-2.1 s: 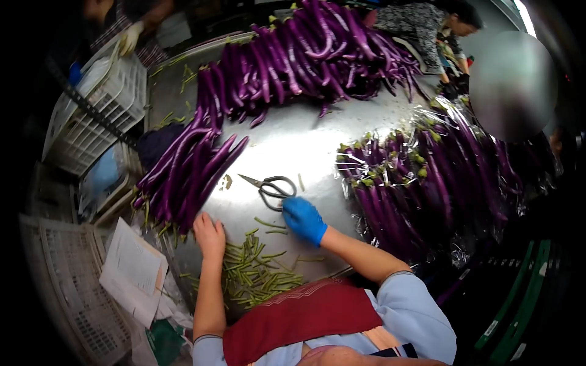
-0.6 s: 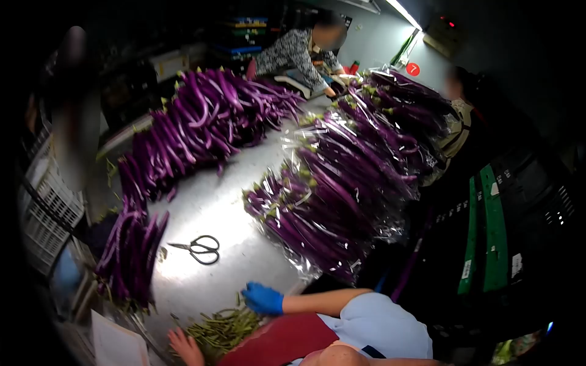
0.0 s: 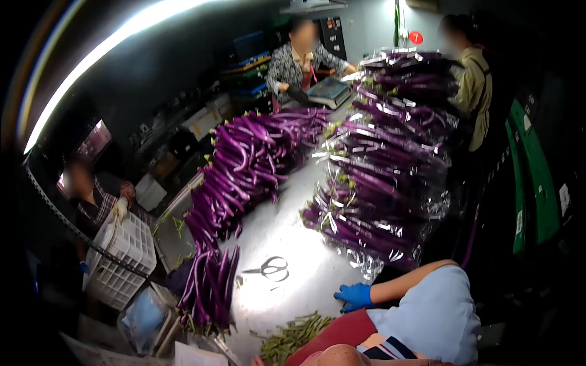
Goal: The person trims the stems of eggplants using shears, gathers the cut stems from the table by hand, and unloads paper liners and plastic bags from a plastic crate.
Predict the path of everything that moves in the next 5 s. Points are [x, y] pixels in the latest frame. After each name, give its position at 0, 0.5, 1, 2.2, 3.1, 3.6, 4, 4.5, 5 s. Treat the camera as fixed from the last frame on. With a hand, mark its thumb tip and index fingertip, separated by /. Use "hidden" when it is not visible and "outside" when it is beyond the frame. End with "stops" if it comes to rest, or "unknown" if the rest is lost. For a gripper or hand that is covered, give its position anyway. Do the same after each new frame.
large bunch of cut green stems: [291, 337] [287, 341] [271, 335] [260, 334] hidden hidden hidden hidden hidden
left hand: [267, 357]/[250, 350] [303, 355]/[278, 348] [279, 350]/[255, 343] [246, 328]/[238, 324] unknown
right hand: [343, 310]/[336, 297] [316, 336]/[296, 322] [288, 323]/[279, 316] [257, 323]/[248, 326] unknown

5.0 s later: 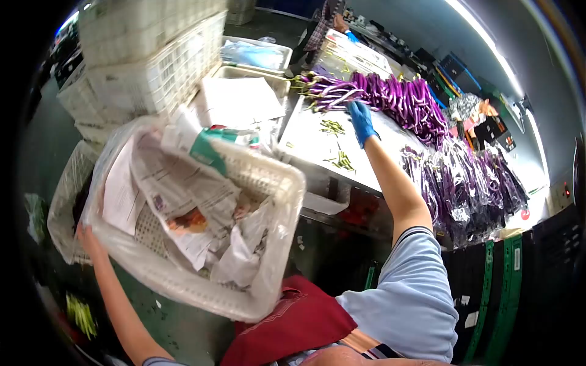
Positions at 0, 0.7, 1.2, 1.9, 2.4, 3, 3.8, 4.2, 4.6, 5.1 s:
small bunch of cut green stems: [333, 128] [337, 127] [326, 148] [328, 150] [328, 144] [340, 132] [369, 159] [364, 165] [365, 169] [369, 169]
few cut green stems: [289, 145] [293, 149] hidden hidden hidden hidden [337, 150] [338, 154] [335, 151] [330, 148]
left hand: [87, 225]/[81, 221] [300, 146]/[302, 139] [317, 155]/[315, 152] [325, 156]/[321, 134] [304, 142]/[302, 133] [313, 143]/[311, 140] [347, 156]/[345, 143] [345, 152]/[340, 149] [339, 149]/[336, 149] [335, 153]/[338, 147]
right hand: [349, 101]/[343, 103] [323, 130]/[326, 120] [330, 139]/[326, 132] [332, 147]/[332, 138] [330, 152]/[326, 141] [344, 131]/[340, 126] [373, 152]/[370, 150] [371, 156]/[365, 154] [371, 160]/[366, 158] [374, 161]/[368, 159]

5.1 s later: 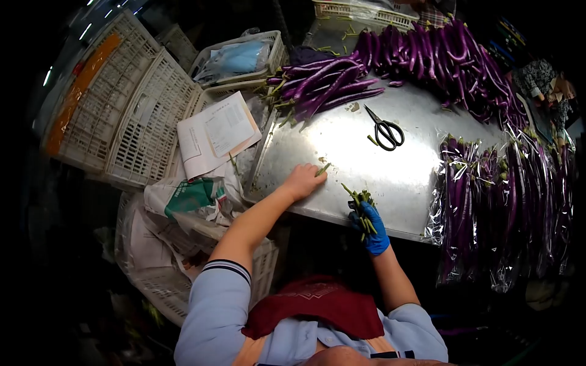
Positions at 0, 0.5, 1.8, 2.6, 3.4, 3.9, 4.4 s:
small bunch of cut green stems: [363, 209] [349, 224] [135, 287] hidden hidden hidden hidden
few cut green stems: [321, 170] [281, 172] [149, 318] hidden hidden hidden hidden
newspaper with red and green print: [179, 216] [179, 216] [179, 216] [185, 229] [127, 264] [162, 249] [153, 250]
left hand: [319, 184]/[324, 175] [290, 157]/[291, 155] [143, 314]/[145, 313] [120, 265]/[118, 258] [121, 279]/[120, 277] [131, 266]/[131, 260] [140, 270]/[140, 264]
right hand: [363, 204]/[357, 198] [352, 218]/[345, 214] [126, 282]/[129, 286] [171, 243]/[174, 228] [122, 286]/[126, 282] [162, 182]/[169, 182] [142, 200]/[151, 202]

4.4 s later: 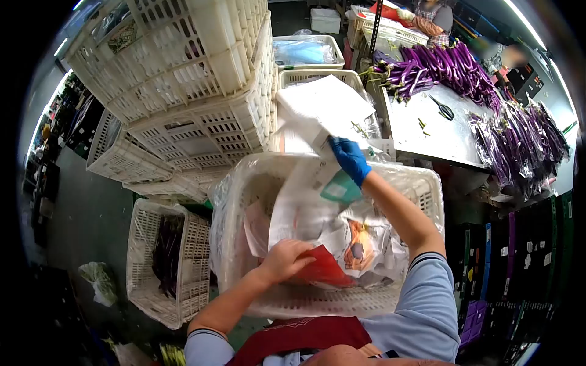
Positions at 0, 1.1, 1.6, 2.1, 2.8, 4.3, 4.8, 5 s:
newspaper with red and green print: [328, 220] [309, 222] [361, 281] [354, 284] [336, 267] [333, 277] [317, 283] [263, 315]
white printed paper sheet: [324, 105] [322, 96] [325, 197] [311, 216] [292, 249] [318, 263] [300, 295] [265, 337]
white printed paper sheet: [298, 139] [298, 139] [298, 139] [298, 139] [315, 126] [294, 214] [236, 204] [150, 224]
left hand: [311, 261]/[312, 248] [295, 278]/[300, 270] [320, 268]/[317, 261] [303, 278]/[299, 266] [292, 284]/[287, 268] [310, 272]/[324, 233] [273, 285]/[257, 239] [195, 318]/[164, 295]
right hand: [329, 138]/[327, 147] [337, 108]/[336, 108] [358, 246]/[333, 238] [352, 264]/[332, 263] [342, 134]/[344, 139] [327, 226]/[317, 220] [290, 284]/[260, 262] [207, 357]/[189, 336]

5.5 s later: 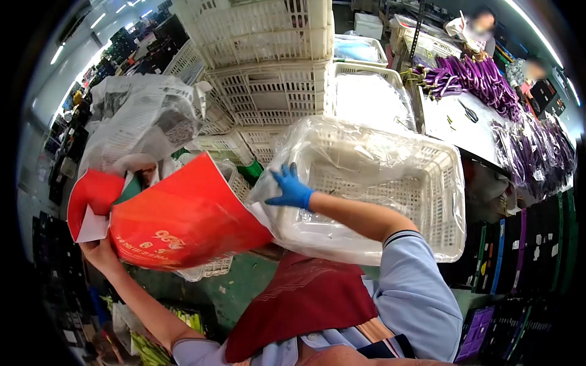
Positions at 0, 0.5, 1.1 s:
newspaper with red and green print: [156, 192] [176, 148] [383, 202]
white printed paper sheet: [114, 146] [145, 98] [361, 166]
clear plastic liner bag: [330, 169] [407, 167] [531, 193]
left hand: [101, 223]/[84, 218] [106, 175]/[93, 164] [365, 211]/[372, 197]
right hand: [269, 203]/[272, 168] [472, 96]/[467, 94] unknown

